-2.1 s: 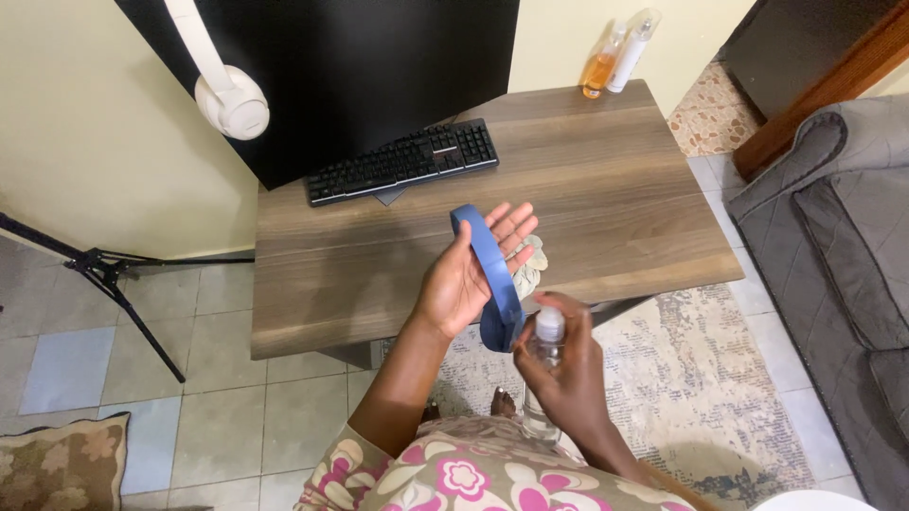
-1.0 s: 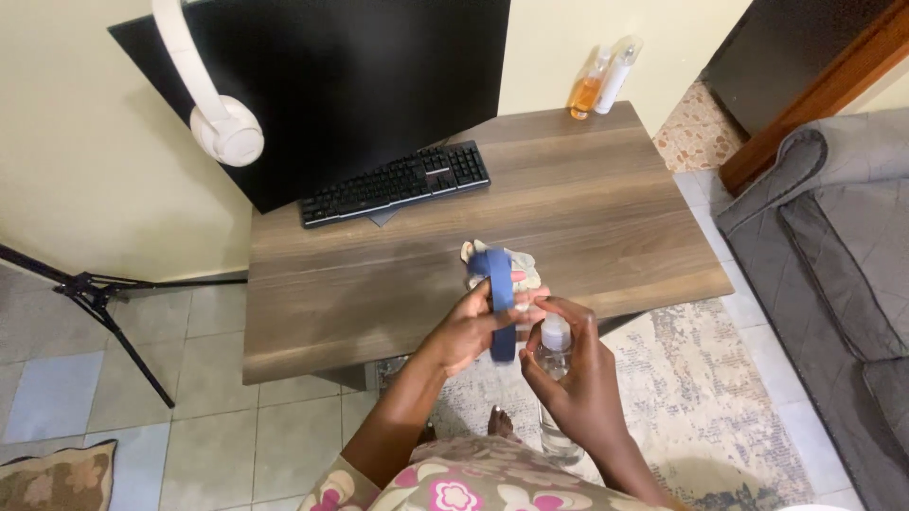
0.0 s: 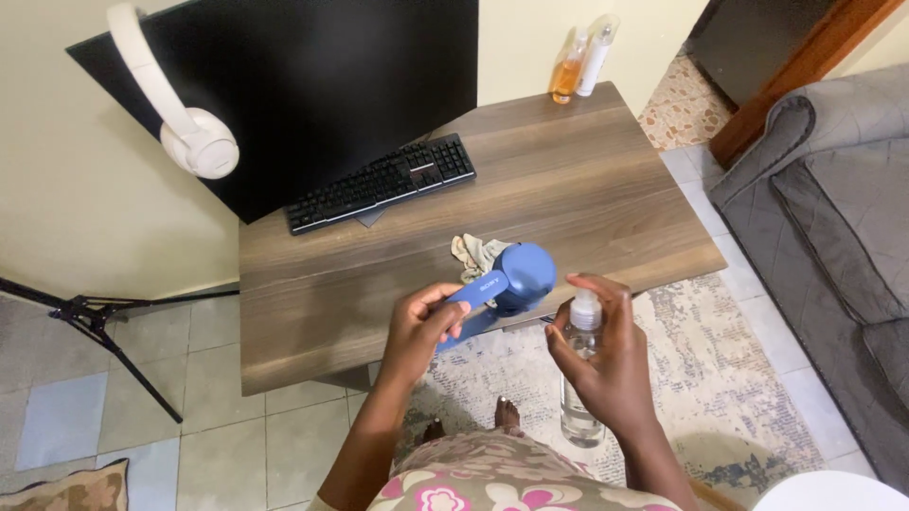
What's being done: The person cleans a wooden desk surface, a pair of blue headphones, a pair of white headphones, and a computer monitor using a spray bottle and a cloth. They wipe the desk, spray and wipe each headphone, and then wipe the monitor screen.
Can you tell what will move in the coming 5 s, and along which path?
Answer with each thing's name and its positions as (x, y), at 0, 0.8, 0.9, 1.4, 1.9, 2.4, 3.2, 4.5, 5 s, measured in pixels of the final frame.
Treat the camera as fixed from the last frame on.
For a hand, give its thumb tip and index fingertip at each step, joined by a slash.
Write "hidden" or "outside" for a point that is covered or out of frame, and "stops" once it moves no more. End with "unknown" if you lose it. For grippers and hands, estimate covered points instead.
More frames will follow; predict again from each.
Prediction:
blue headphones: (494, 290) (425, 357) (403, 374) (401, 380) (402, 356) (394, 356) (418, 259) (374, 263) (387, 290)
clear spray bottle: (582, 369) (588, 308) (582, 290) (575, 230) (575, 232) stops
beige cleaning cloth: (476, 255) (476, 255) (476, 255) (476, 255) (476, 255) (484, 298) (415, 333) (404, 357) (436, 395)
left hand: (465, 307)/(474, 297) (384, 308)/(406, 292) (378, 323)/(397, 302) (349, 333)/(388, 309) (352, 313)/(402, 295) (342, 314)/(399, 296) (417, 268)/(462, 256) (373, 266)/(400, 274) (378, 262)/(400, 286)
right hand: (549, 328)/(574, 281) (579, 272)/(603, 265) (576, 255)/(591, 254) (572, 209)/(587, 191) (573, 215)/(585, 203) (490, 328)/(487, 312) (387, 396)/(368, 331) (414, 366)/(439, 327) (454, 354)/(457, 329)

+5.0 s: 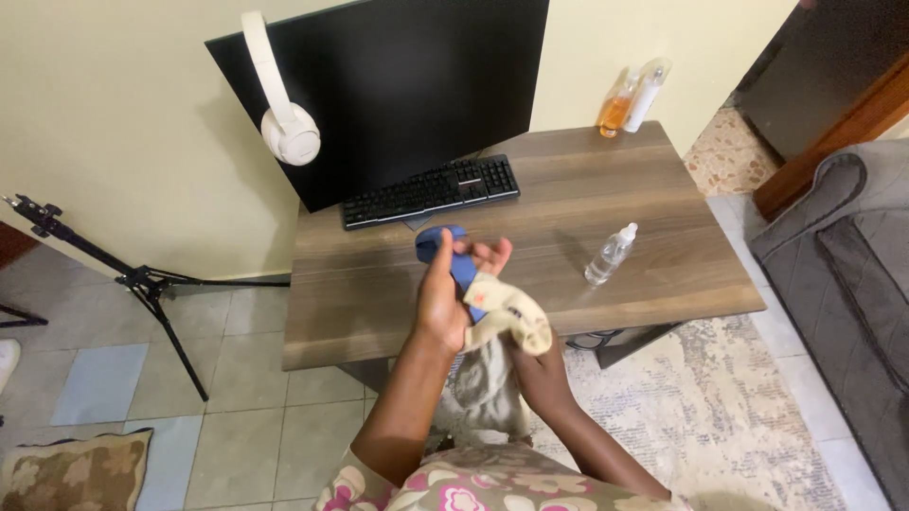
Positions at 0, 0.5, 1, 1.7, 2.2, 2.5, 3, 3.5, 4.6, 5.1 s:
blue headphones: (452, 260) (451, 251) (475, 250) (479, 213) (475, 209) (459, 239) (464, 268) (502, 250) (487, 215) (491, 246)
beige cleaning cloth: (494, 341) (494, 351) (497, 337) (515, 319) (515, 304) (536, 289) (515, 338) (538, 311) (543, 282) (539, 339)
left hand: (447, 234)/(463, 257) (464, 240)/(473, 263) (471, 226)/(535, 235) (501, 206)/(577, 243) (488, 197)/(560, 212) (393, 162)/(426, 191) (384, 180)/(428, 192) (467, 209)/(533, 217) (527, 225)/(569, 236) (448, 201)/(525, 231)
right hand: (503, 326)/(506, 307) (492, 318)/(483, 307) (479, 336)/(484, 326) (493, 282)/(505, 296) (499, 279)/(517, 280) (516, 274)/(533, 268) (511, 291)/(532, 269) (519, 285)/(542, 249) (520, 260)/(513, 261) (539, 270)/(519, 281)

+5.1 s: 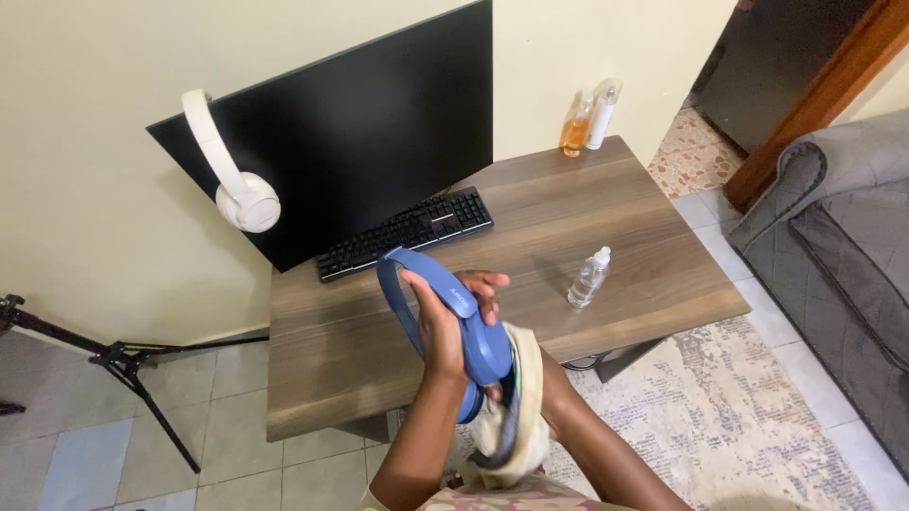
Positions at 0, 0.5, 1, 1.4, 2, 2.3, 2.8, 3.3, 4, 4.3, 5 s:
blue headphones: (454, 315) (467, 259) (449, 270) (444, 290) (467, 289) (477, 296) (489, 322) (496, 332) (496, 319) (479, 337) (501, 336)
beige cleaning cloth: (517, 407) (504, 318) (504, 337) (504, 404) (520, 346) (526, 364) (561, 336) (564, 376) (567, 343) (516, 284) (537, 342)
left hand: (403, 275)/(488, 294) (491, 274)/(533, 257) (464, 285)/(521, 251) (489, 295)/(515, 267) (524, 363)/(519, 379) (525, 388)/(505, 400) (466, 363)/(491, 413) (440, 324)/(460, 400) (502, 354)/(500, 369) (504, 355)/(485, 373) (492, 372)/(469, 404)
right hand: (509, 331)/(490, 343) (512, 318)/(526, 279) (505, 338)/(506, 311) (517, 342)/(511, 331) (517, 315)/(510, 332) (511, 301)/(546, 340) (578, 270)/(572, 259) (561, 302)/(546, 279) (580, 292)/(597, 273) (505, 346)/(481, 316) (569, 251)/(536, 268)

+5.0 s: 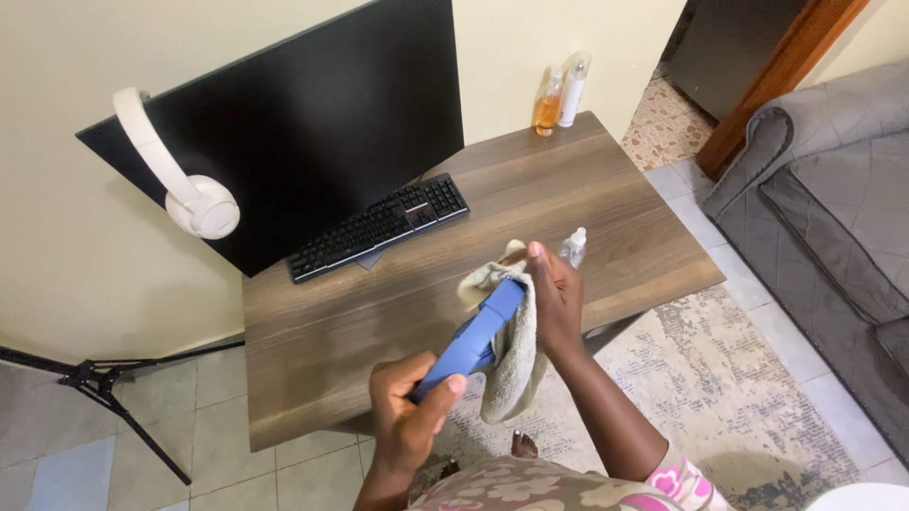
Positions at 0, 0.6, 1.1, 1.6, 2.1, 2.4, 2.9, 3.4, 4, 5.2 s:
blue headphones: (472, 341) (463, 336) (470, 355) (489, 354) (476, 318) (470, 282) (448, 306) (440, 305) (440, 313) (488, 339)
beige cleaning cloth: (511, 341) (536, 382) (561, 395) (565, 412) (512, 356) (485, 365) (484, 349) (487, 400) (491, 413) (542, 415)
left hand: (463, 381)/(442, 415) (403, 358)/(409, 383) (361, 352)/(370, 378) (395, 329)/(400, 338) (455, 299)/(488, 279) (452, 309)/(484, 291) (432, 311)/(452, 281) (418, 311)/(452, 281) (424, 302)/(455, 276) (406, 282)/(427, 262)
right hand: (538, 245)/(507, 264) (538, 266)/(509, 293) (540, 279)/(541, 306) (529, 334)/(504, 317) (491, 349)/(513, 335) (464, 336)/(490, 363) (472, 306)/(485, 336) (475, 310)/(474, 293) (446, 365)/(447, 314) (538, 356)/(534, 323)

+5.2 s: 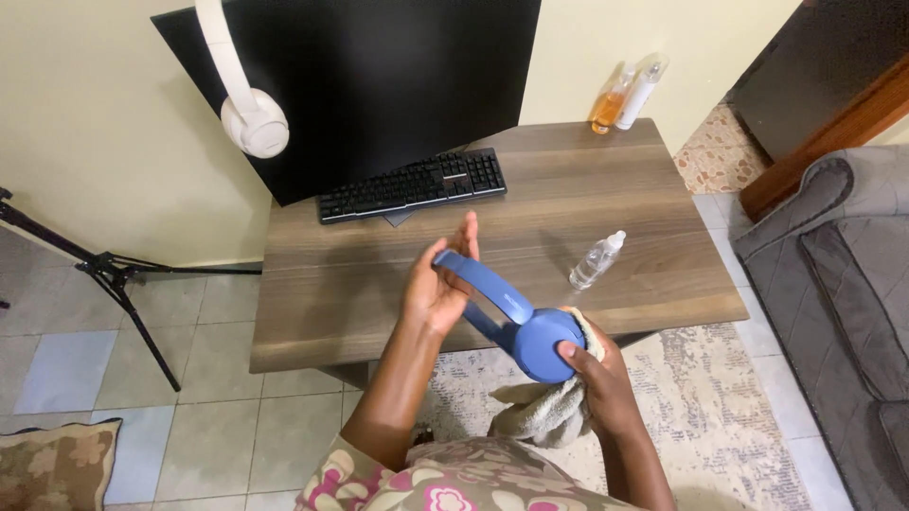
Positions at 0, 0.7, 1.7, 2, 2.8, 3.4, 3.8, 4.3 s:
blue headphones: (511, 315) (509, 299) (496, 268) (505, 292) (683, 341) (667, 255) (652, 217) (652, 217)
beige cleaning cloth: (551, 400) (545, 391) (502, 383) (550, 364) (632, 441) (632, 315) (631, 346) (544, 294)
left hand: (443, 241)/(468, 226) (442, 225)/(500, 218) (410, 221)/(441, 266) (437, 249)/(464, 303) (597, 277)/(592, 277) (448, 317)/(457, 312) (416, 297)/(422, 281) (509, 294)/(507, 298)
right hand: (562, 341)/(561, 310) (546, 328)/(552, 307) (506, 374)/(509, 367) (589, 283)/(604, 262) (715, 375)/(688, 377) (679, 265)/(666, 276) (659, 314)/(650, 314) (565, 251)/(558, 210)

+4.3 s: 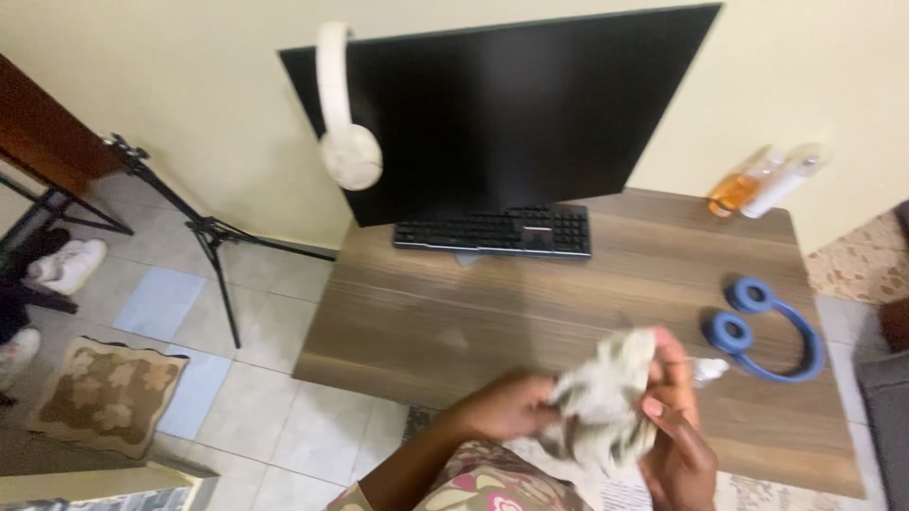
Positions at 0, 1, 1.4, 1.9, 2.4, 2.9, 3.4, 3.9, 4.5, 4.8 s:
clear spray bottle: (704, 372) (704, 372) (704, 372) (704, 372) (669, 370) (639, 409) (605, 398) (581, 399) (590, 414) (575, 406)
beige cleaning cloth: (604, 405) (418, 313) stops
white headphones: (345, 124) (337, 69) (320, 41) (495, 307) (511, 340) (521, 335) (537, 272) (549, 267) (562, 295) (567, 293)
left hand: (562, 415)/(559, 417) (301, 47)/(318, 44) outside (486, 281)/(526, 241) (531, 301)/(554, 269) (546, 287)/(565, 263) (545, 217)/(568, 214) (546, 196)/(568, 196) (579, 232)/(609, 236) (582, 218)/(615, 240)
right hand: (644, 405)/(647, 339) (544, 396)/(545, 387) (569, 408)/(571, 401) (633, 365)/(755, 385) (667, 351)/(737, 333) (679, 347)/(702, 325) (585, 331)/(630, 287) (564, 330)/(605, 296) (572, 356)/(634, 312) (556, 352)/(600, 307)

